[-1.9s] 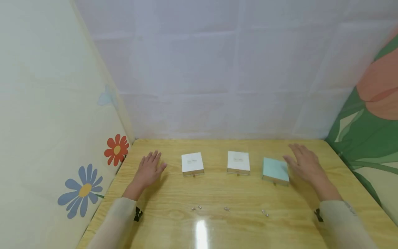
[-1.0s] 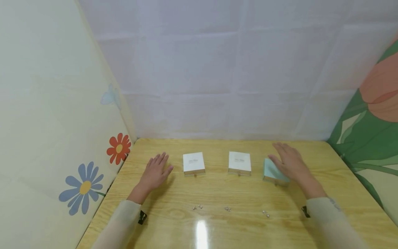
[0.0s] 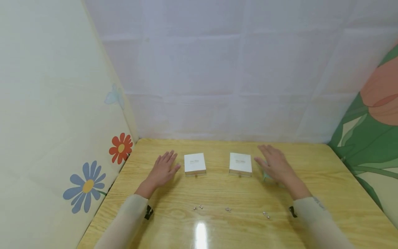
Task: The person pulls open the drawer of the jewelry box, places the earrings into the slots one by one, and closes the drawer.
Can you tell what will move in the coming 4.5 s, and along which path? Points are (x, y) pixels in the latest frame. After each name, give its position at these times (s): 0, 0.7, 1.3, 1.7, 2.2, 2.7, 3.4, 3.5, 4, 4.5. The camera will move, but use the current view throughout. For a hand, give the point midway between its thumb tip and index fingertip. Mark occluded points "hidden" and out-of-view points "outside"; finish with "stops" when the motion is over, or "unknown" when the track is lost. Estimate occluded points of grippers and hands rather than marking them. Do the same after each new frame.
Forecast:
left hand: (180, 161) (187, 158) (191, 158) (193, 159) stops
right hand: (262, 152) (246, 158) (225, 165) (213, 172) (202, 177) (198, 181) (196, 180) (196, 181) (196, 183) (196, 185)

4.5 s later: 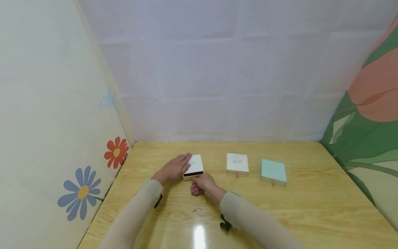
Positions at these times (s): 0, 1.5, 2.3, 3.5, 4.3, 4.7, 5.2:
right hand: (194, 186) (196, 191) (196, 196) (196, 200) (196, 201) (199, 200) (201, 210)

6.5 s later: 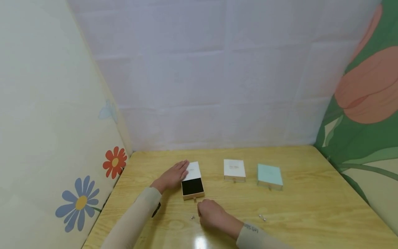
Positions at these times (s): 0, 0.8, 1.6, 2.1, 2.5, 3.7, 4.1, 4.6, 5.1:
small silver stud earring: hidden hidden (194, 201) (193, 200) (193, 197) (195, 186) stops
right hand: (207, 220) (199, 214) (195, 205) (194, 204) (195, 200) (196, 189) stops

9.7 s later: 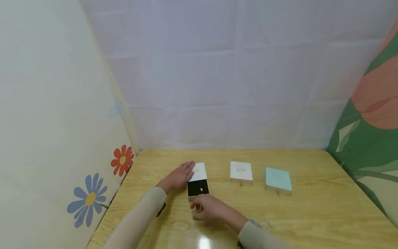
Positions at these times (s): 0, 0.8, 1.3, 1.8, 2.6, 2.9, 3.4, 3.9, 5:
small silver stud earring: hidden hidden hidden hidden hidden (196, 218) (195, 215) (195, 211) (193, 208)
right hand: (195, 217) (195, 225) (198, 227) (200, 224) (200, 223) (200, 222) (198, 220) (199, 215) (195, 213)

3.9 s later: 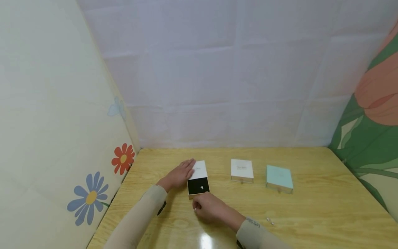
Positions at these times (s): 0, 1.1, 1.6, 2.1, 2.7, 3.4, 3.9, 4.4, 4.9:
small silver stud earring: (195, 209) (193, 206) (193, 203) (194, 198) (195, 192) (195, 189) stops
right hand: (199, 213) (195, 211) (194, 209) (195, 202) (197, 197) (196, 193) stops

